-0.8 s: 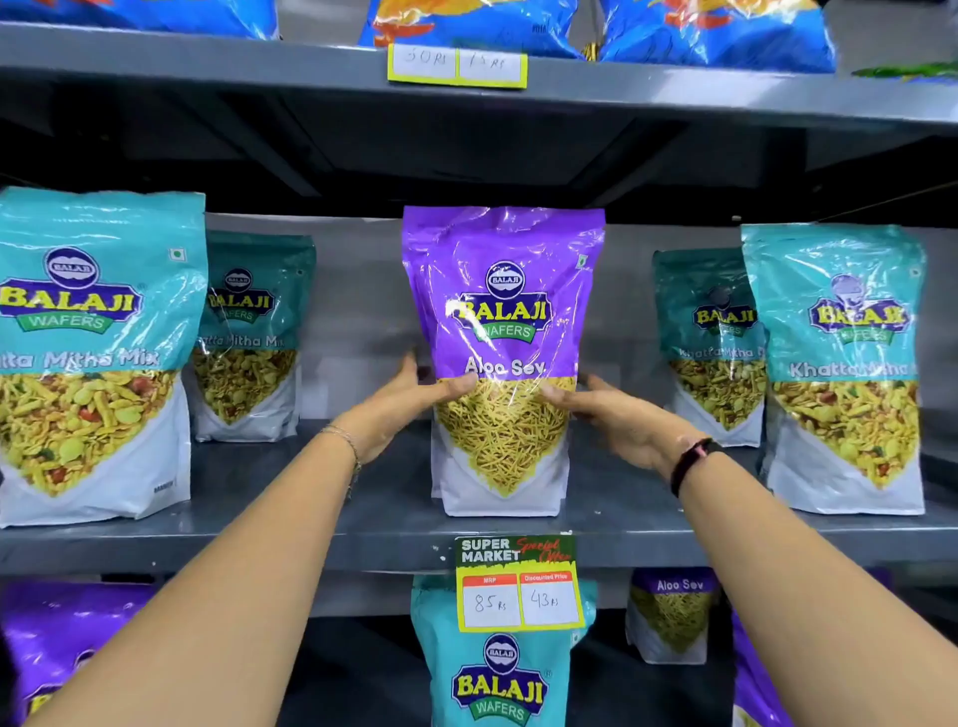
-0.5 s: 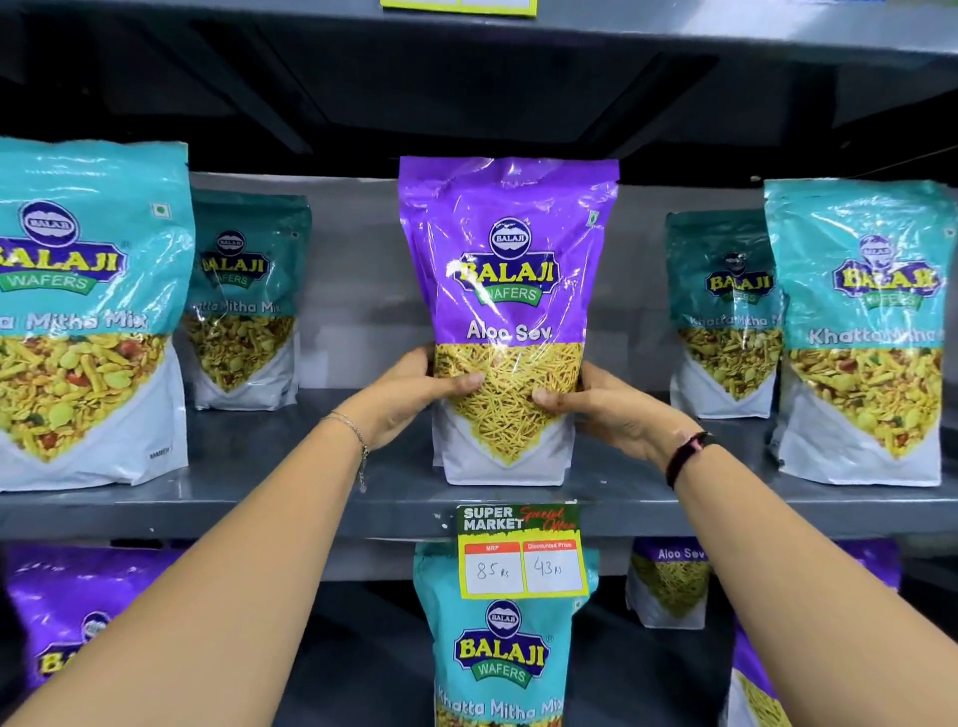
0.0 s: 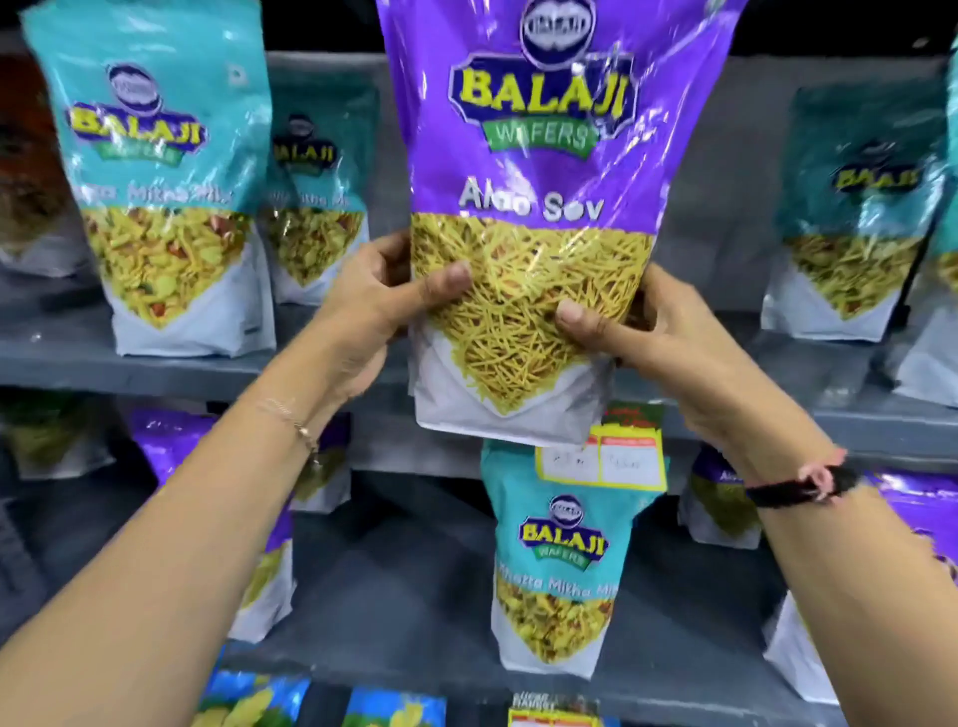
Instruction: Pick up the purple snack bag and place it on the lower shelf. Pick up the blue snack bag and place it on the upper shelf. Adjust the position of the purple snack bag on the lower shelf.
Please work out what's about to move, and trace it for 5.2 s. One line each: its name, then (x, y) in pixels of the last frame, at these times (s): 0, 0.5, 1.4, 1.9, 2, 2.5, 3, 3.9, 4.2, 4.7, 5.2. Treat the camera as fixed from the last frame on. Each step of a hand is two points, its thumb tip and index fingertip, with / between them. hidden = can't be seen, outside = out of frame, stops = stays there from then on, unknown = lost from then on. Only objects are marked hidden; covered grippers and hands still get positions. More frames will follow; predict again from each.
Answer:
purple Balaji Aloo Sev snack bag: (536, 172) (370, 442) (398, 520) stops
teal-blue Balaji Khatta Mitha Mix snack bag: (561, 555) (561, 555) (561, 555) (561, 555) (561, 555) (558, 538) (586, 545) (661, 81) (610, 183) (584, 363) (584, 363)
left hand: (478, 285)/(469, 255) (311, 575)/(323, 507) (371, 590)/(368, 549) (385, 578)/(357, 533) (431, 586)/(423, 547) (525, 618)/(511, 556) (536, 638)/(518, 555) (594, 191)/(555, 153) (564, 251)/(532, 222) (533, 271)/(490, 215) (374, 555)/(337, 503)
right hand: (548, 309)/(560, 273) (382, 584)/(412, 512) (405, 604)/(435, 553) (459, 622)/(479, 573) (515, 617)/(536, 582) (565, 640)/(578, 588) (596, 664)/(616, 603) (693, 201)/(701, 175) (633, 267)/(640, 238) (645, 276)/(697, 228) (445, 584)/(476, 531)

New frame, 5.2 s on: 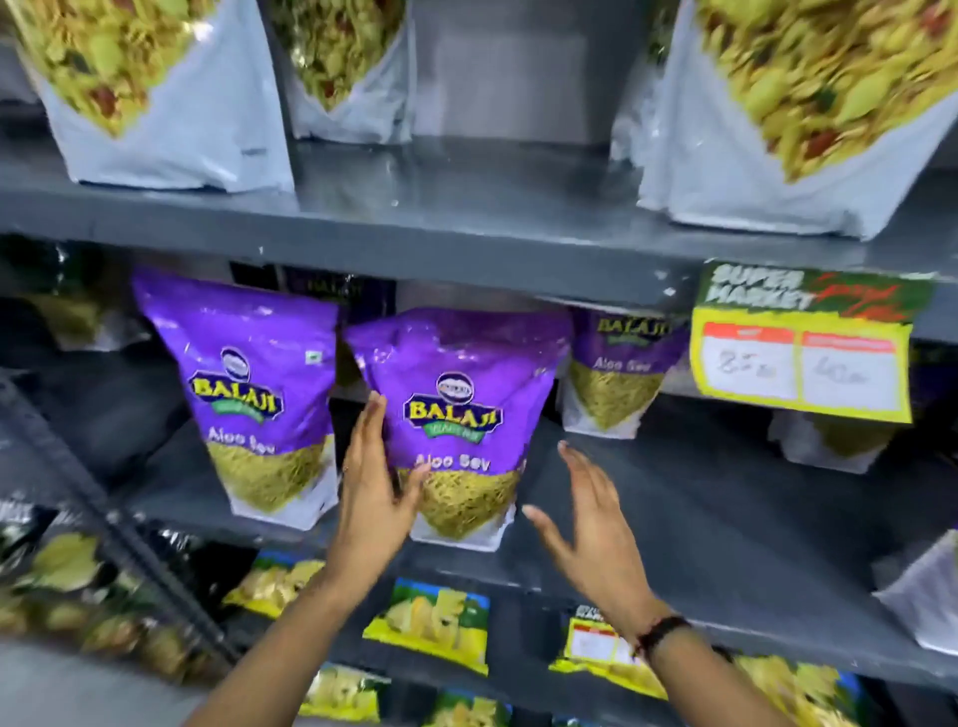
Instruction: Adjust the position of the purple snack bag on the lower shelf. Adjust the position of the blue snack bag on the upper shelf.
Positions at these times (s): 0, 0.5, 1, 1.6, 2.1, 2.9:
purple Balaji Aloo Sev snack bag: (455, 427) (471, 419) (629, 456) (648, 464) (700, 486) (700, 486)
teal-blue Balaji Khatta Mitha Mix snack bag: (801, 112) (801, 112) (801, 112) (801, 112) (801, 112) outside
left hand: (433, 460)/(386, 397) (430, 514)/(423, 466) (576, 542)/(555, 495) (601, 551)/(575, 496) (559, 421)/(549, 373) (718, 195)/(677, 128)
right hand: (523, 503)/(553, 439) (494, 513)/(514, 464) (643, 549)/(654, 504) (666, 558)/(670, 511) (923, 471)/outside (850, 201)/(845, 133)

